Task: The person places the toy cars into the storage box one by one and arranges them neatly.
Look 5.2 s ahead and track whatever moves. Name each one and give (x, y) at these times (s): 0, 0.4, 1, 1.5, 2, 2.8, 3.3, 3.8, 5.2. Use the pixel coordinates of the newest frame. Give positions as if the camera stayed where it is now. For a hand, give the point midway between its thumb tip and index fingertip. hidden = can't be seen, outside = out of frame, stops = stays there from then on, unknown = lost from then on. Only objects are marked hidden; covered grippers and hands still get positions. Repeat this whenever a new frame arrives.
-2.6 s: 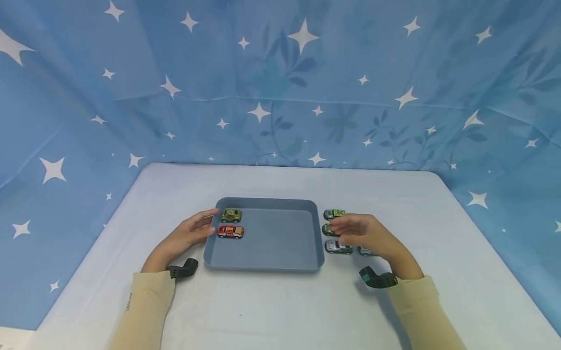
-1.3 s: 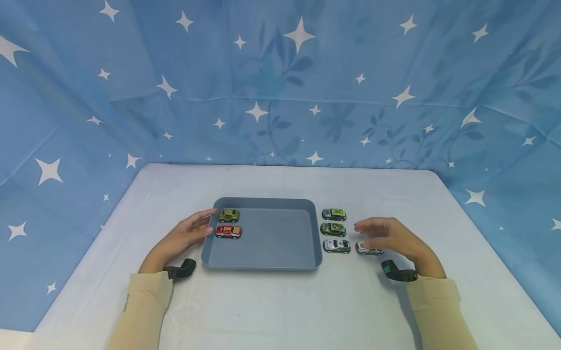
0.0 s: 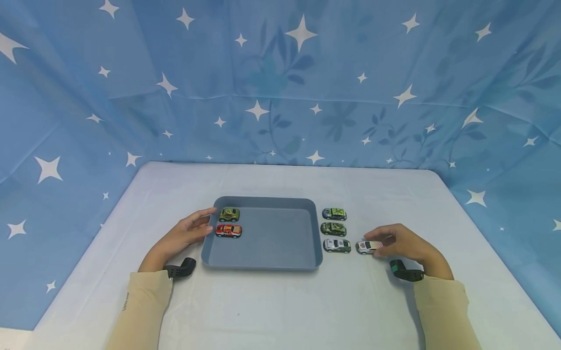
white toy car with pink pattern: (370, 247) (369, 247) (368, 244) (364, 241) (356, 241) (344, 239) (334, 238) (323, 238) (289, 241)
right hand: (374, 249) (374, 250) (373, 246) (368, 245) (359, 243) (346, 241) (338, 240) (328, 240) (294, 244)

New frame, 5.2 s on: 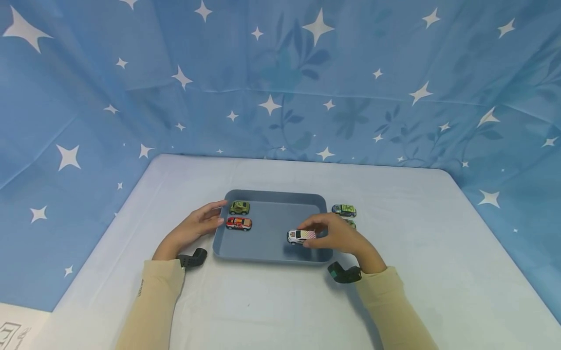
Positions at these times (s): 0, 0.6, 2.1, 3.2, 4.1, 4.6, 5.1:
white toy car with pink pattern: (302, 236) (288, 238) (257, 239) (243, 238) (236, 238) stops
right hand: (306, 239) (291, 242) (260, 242) (247, 239) (239, 240) (241, 238) (253, 240)

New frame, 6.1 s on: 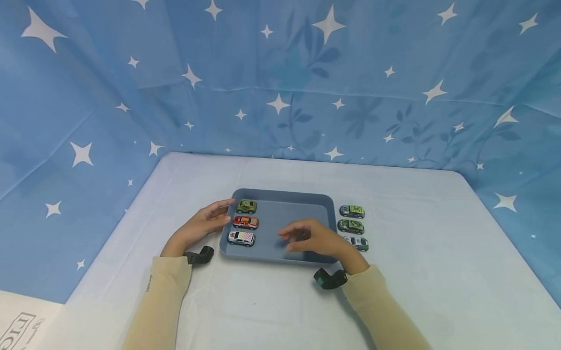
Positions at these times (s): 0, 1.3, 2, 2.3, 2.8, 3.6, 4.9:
right hand: (287, 243) (319, 223) (342, 209) (349, 207) (357, 206) stops

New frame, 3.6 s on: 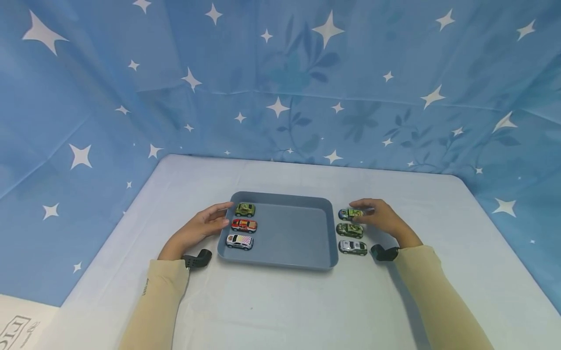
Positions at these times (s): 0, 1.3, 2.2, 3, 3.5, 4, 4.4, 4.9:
lime green and blue toy car: (351, 214) (354, 209) (345, 210) (331, 210) (318, 209) (308, 209) (301, 209) (296, 210)
right hand: (356, 214) (358, 213) (349, 212) (336, 211) (324, 211) (314, 211) (307, 211) (300, 213)

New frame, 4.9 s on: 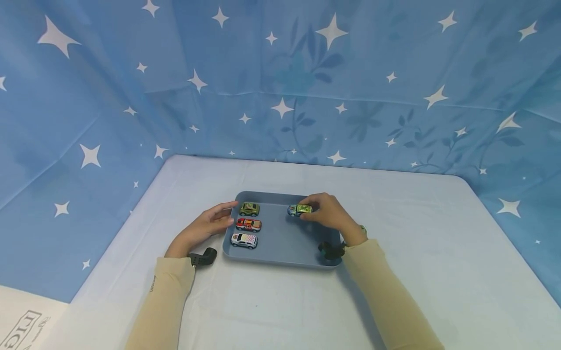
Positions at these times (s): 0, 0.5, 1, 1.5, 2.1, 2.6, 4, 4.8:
lime green and blue toy car: (301, 209) (294, 210) (287, 209) stops
right hand: (304, 212) (296, 212) (290, 212) (289, 211) (287, 210) (289, 209) (305, 210) (331, 218)

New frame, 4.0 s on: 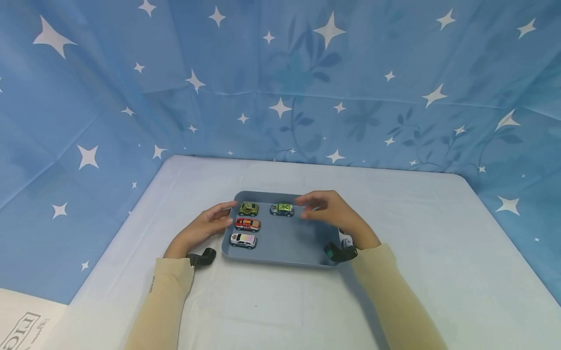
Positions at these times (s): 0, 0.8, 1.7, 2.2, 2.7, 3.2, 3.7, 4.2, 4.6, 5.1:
dark green camouflage toy car: (353, 229) (353, 229) (353, 229) (353, 229) (354, 228) (352, 227) (356, 225) (350, 224) (341, 225) (328, 225)
right hand: (304, 209) (330, 217) (355, 218) (361, 220) (359, 226) (358, 230) (362, 226) (354, 226) (346, 227) (334, 227)

